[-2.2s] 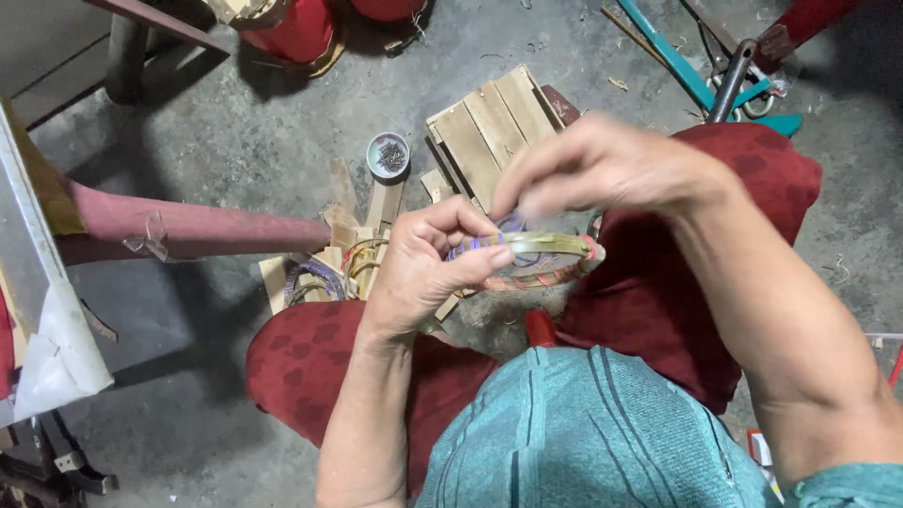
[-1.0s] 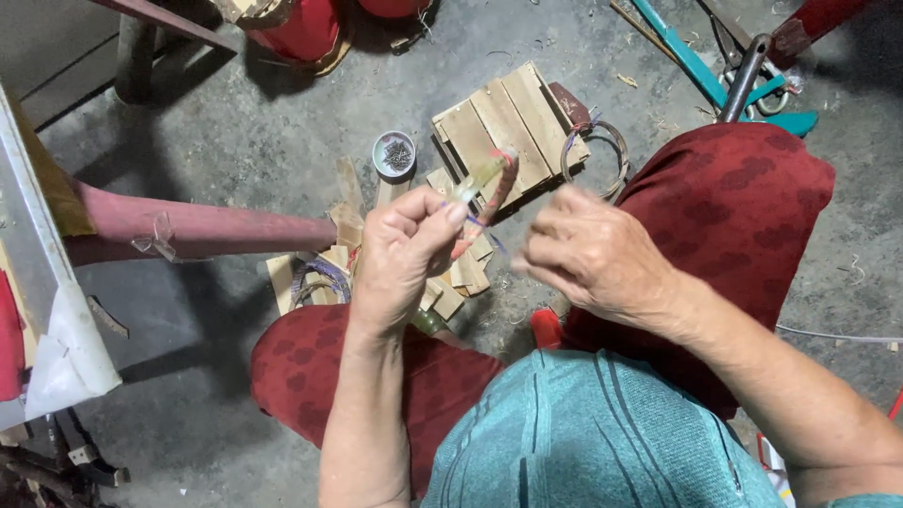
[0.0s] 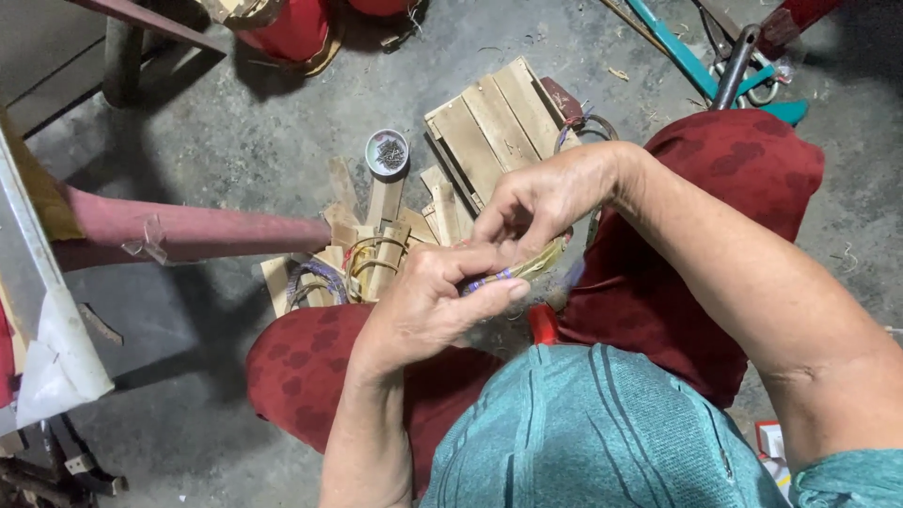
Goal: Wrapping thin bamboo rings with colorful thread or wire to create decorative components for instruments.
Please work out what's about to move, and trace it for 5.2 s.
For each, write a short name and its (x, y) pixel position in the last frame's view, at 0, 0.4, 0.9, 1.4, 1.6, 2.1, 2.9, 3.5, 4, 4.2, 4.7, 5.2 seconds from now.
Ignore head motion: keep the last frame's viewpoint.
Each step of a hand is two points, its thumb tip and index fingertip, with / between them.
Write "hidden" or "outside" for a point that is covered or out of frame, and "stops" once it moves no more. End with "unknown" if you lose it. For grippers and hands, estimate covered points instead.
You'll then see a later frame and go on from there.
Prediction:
thread-wrapped bamboo ring: (508, 260) (500, 249) (457, 208) (461, 186) (472, 192) (522, 260) (469, 192) (518, 223) (523, 238) (529, 231) (492, 210) (485, 185)
purple thread: (499, 272) (529, 207) (509, 202) (491, 199) (479, 206) (491, 266) (485, 204) (483, 258) (508, 264) (498, 202) (488, 174) (497, 223)
left hand: (516, 295)/(516, 299) (517, 283)/(517, 295) (502, 240)/(478, 265) (427, 183)/(441, 194) (432, 185)/(438, 209) (511, 285)/(496, 296) (480, 217)/(495, 231) (469, 209)/(470, 230) (507, 243)/(503, 262) (506, 250)/(509, 270) (479, 199)/(493, 213) (458, 193)/(453, 212)
right hand: (517, 275)/(496, 276) (504, 142)/(504, 136) (530, 134)/(564, 150) (534, 218)/(557, 233) (521, 220)/(525, 243) (531, 279)/(505, 283) (513, 195)/(538, 190) (571, 167)/(557, 159) (511, 252)/(504, 248) (510, 201)/(510, 203) (509, 170)/(511, 167) (521, 261)/(521, 270)

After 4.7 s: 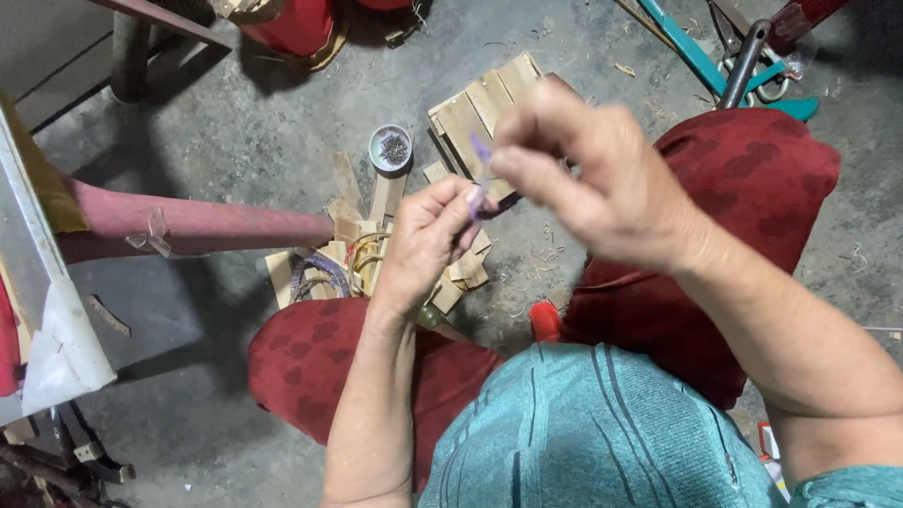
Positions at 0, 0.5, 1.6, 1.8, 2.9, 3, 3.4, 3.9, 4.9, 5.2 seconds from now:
thread-wrapped bamboo ring: (488, 205) (481, 179) (515, 231) (508, 226) (501, 174) (496, 190) (455, 155) (490, 166) (484, 192) (479, 206)
purple thread: (483, 167) (492, 217) (493, 237) (497, 263) (380, 39) (472, 158) (430, 154) (467, 262) (456, 181) (476, 153)
left hand: (475, 194)/(489, 208) (454, 187)/(449, 207) (511, 255)/(508, 260) (508, 247)/(503, 252) (498, 201)/(513, 194) (506, 204)/(519, 195) (414, 150)/(430, 173) (478, 187)/(468, 205) (485, 205)/(479, 199) (480, 206)/(485, 209)
right hand: (503, 163)/(505, 159) (517, 255)/(517, 265) (516, 258)/(503, 246) (507, 249)/(500, 244) (405, 75)/(436, 113) (394, 79)/(429, 113) (469, 128)/(491, 182) (589, 45)/(530, 78) (489, 211)/(477, 203) (471, 137)/(484, 131)

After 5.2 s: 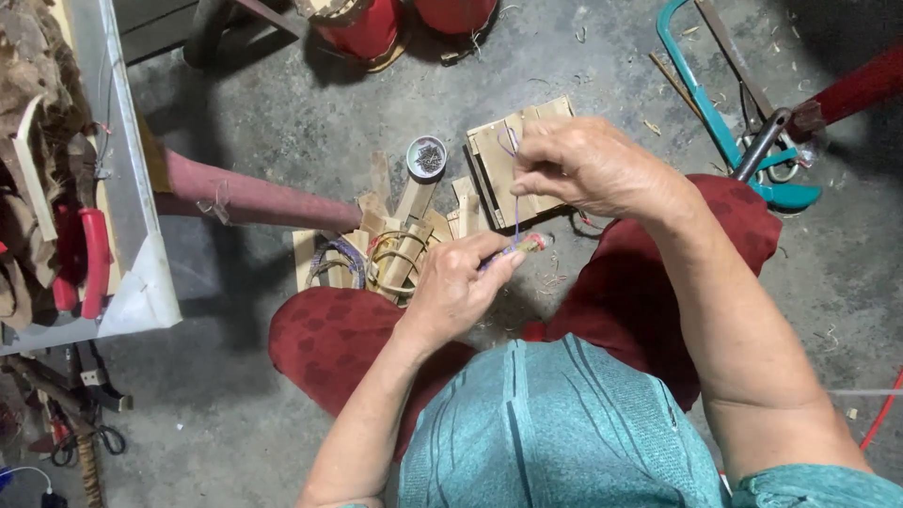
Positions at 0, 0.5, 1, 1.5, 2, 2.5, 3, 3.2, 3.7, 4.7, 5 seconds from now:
thread-wrapped bamboo ring: (514, 251) (489, 210) (534, 306) (513, 272) (522, 291) (495, 232) (512, 219) (509, 247) (546, 299) (476, 178) (502, 219)
purple thread: (516, 205) (500, 230) (533, 314) (499, 263) (502, 293) (508, 240) (512, 236) (508, 299) (532, 308) (500, 228) (499, 232)
left hand: (516, 252)/(517, 253) (483, 224)/(489, 237) (541, 335)/(513, 346) (518, 295)/(504, 299) (517, 308)/(507, 304) (504, 260)/(511, 266) (499, 229)/(498, 237) (518, 274)/(512, 280) (543, 323)/(517, 325) (496, 219)/(491, 218) (480, 229)/(477, 224)
right hand: (515, 191)/(526, 188) (522, 233)/(533, 246) (532, 315)/(524, 307) (502, 231)/(507, 249) (535, 300)/(517, 304) (521, 225)/(537, 223) (519, 245)/(537, 259) (539, 246)/(555, 258) (536, 312)/(538, 316) (529, 254)/(523, 261) (545, 253)/(535, 260)

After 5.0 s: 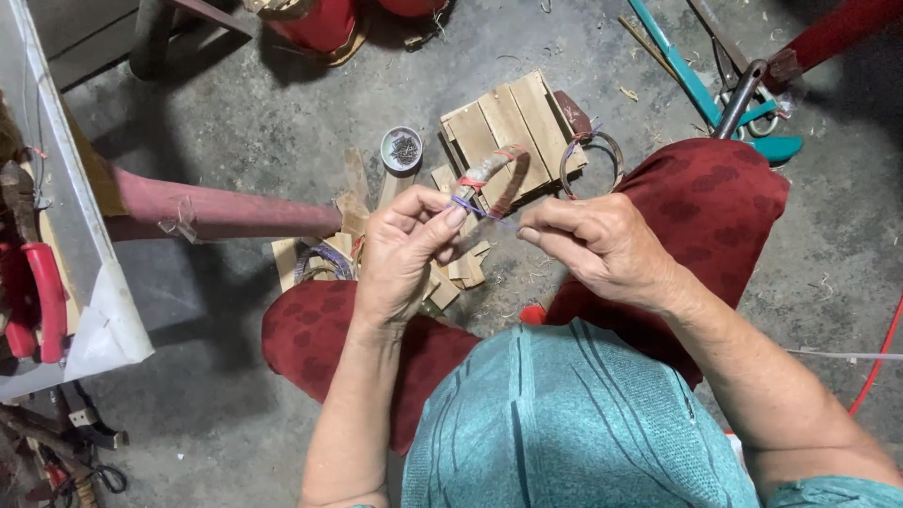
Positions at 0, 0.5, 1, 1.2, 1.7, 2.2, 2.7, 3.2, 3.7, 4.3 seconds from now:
thread-wrapped bamboo ring: (483, 198) (502, 247) (519, 273) (491, 245) (486, 209) (525, 289) (522, 293) (494, 262) (481, 209) (519, 218)
purple thread: (480, 212) (468, 255) (503, 270) (484, 249) (481, 215) (513, 310) (511, 306) (501, 271) (483, 216) (516, 227)
left hand: (460, 211)/(457, 207) (488, 265)/(480, 265) (512, 291)/(503, 288) (494, 262)/(488, 270) (446, 195)/(451, 201) (520, 316)/(518, 312) (520, 314)/(510, 310) (511, 287)/(505, 287) (479, 236)/(488, 218) (503, 241)/(507, 213)
right hand: (530, 228)/(520, 237) (555, 190)/(541, 180) (514, 253)/(513, 268) (514, 210)/(498, 207) (509, 220)/(514, 237) (542, 273)/(510, 268) (526, 297)/(525, 300) (504, 257)/(507, 269) (503, 206)/(510, 195) (539, 252)/(545, 256)

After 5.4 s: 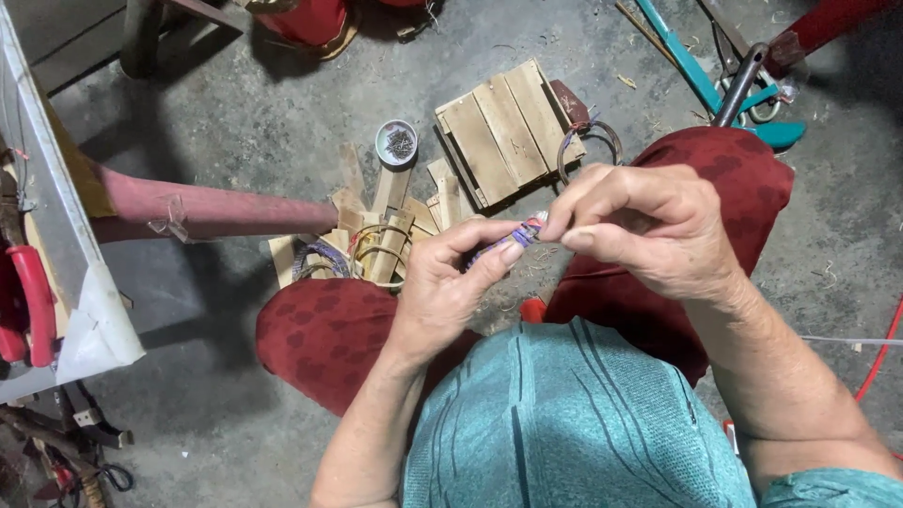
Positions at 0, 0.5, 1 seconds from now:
thread-wrapped bamboo ring: (519, 237) (557, 292) (532, 243)
purple thread: (522, 236) (541, 233) (540, 236)
right hand: (571, 246)/(582, 245) (571, 236)/(566, 191) (572, 245)/(563, 236)

